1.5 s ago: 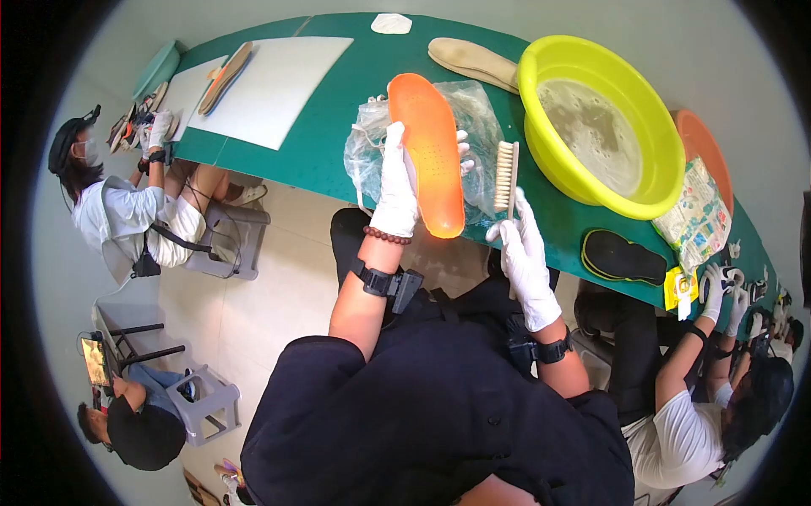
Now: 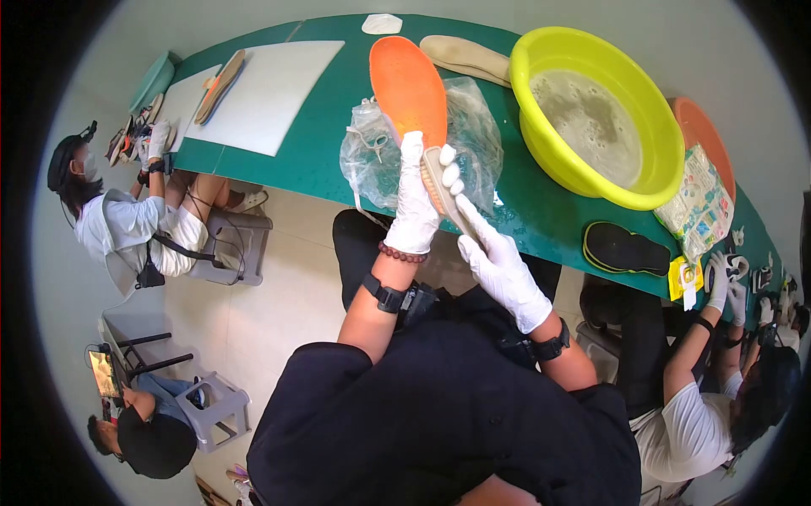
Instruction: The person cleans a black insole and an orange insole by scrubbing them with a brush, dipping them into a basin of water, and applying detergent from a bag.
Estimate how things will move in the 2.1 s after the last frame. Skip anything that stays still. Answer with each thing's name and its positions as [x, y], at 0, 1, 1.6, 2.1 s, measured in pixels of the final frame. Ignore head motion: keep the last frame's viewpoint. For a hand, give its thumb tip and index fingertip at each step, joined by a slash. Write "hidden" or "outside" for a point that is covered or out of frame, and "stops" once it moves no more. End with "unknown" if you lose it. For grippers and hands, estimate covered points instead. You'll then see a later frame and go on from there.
orange insole: [417, 116] [450, 111] [438, 109] [413, 125]
white scrub brush: [449, 199] [462, 181] [455, 164] [519, 197]
left hand: [404, 135]/[442, 157] [415, 137]/[467, 144] [410, 126]/[456, 131] [388, 139]/[433, 127]
right hand: [465, 243]/[463, 201] [474, 229]/[473, 257] [470, 211]/[472, 237] [525, 246]/[522, 268]

